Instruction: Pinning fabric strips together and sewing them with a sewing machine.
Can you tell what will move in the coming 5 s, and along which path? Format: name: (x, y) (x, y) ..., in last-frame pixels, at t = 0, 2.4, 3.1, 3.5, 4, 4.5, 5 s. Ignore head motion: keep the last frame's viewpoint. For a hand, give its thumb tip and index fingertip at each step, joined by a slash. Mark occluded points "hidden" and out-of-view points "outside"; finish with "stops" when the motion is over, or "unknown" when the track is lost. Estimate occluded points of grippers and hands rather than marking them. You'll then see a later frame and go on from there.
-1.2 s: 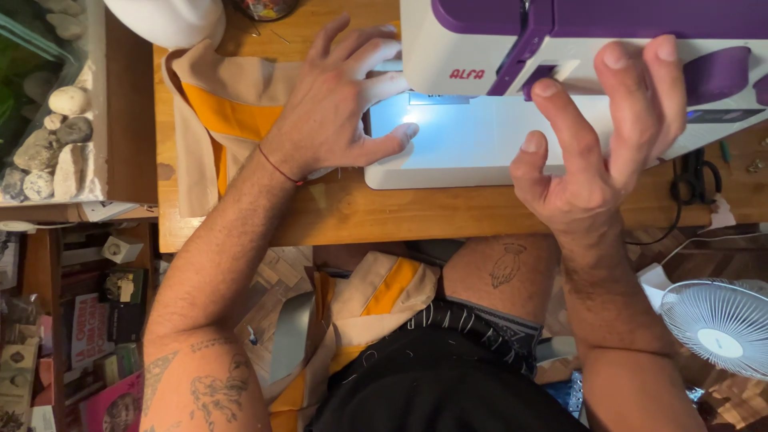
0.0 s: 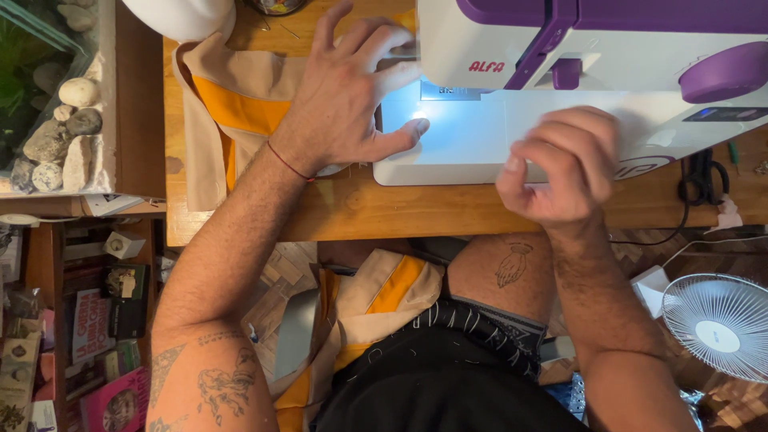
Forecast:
beige and orange striped fabric piece: (246, 110) (300, 140) (294, 135) (295, 138) (293, 141) (301, 126) (383, 307)
black-handled scissors: (701, 168) hidden (386, 188) (380, 176) (370, 174) (579, 311) (718, 191)
left hand: (428, 125)/(422, 69) (364, 75)/(370, 73) (342, 86)/(336, 86) (351, 94)/(343, 94) (350, 94)/(341, 94) (244, 45)/(247, 34) unknown

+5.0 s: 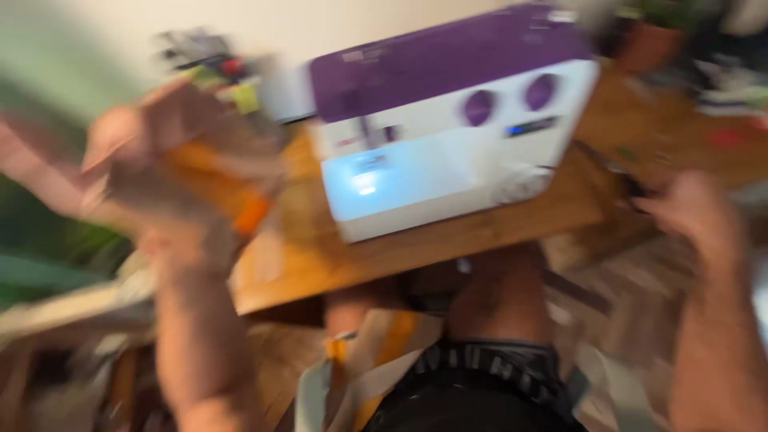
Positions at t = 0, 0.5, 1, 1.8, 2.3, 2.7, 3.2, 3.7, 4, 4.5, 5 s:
beige and orange striped fabric piece: (210, 180) (254, 372) (373, 412) (384, 334) (397, 299) (405, 289) (405, 302) (454, 351) (493, 357) (541, 365) (545, 356)
left hand: (21, 153)/(162, 171) outside/(167, 362) outside/(317, 425) (291, 363)/(278, 401) (283, 292)/(270, 349) (329, 260)/(343, 300) (346, 274)/(364, 279) (391, 313)/(406, 315) (454, 332)/(451, 306) (574, 362)/(575, 350) (589, 332)/(593, 328)
right hand: (630, 201)/(637, 200) (581, 174)/(590, 163) (428, 272)/(423, 271) (451, 206)/(450, 197) (466, 180)/(465, 186) (467, 193)/(469, 202) (466, 229)/(460, 222) (553, 332)/(537, 321) (597, 346)/(575, 335) (632, 334)/(620, 343) (621, 304)/(621, 303)

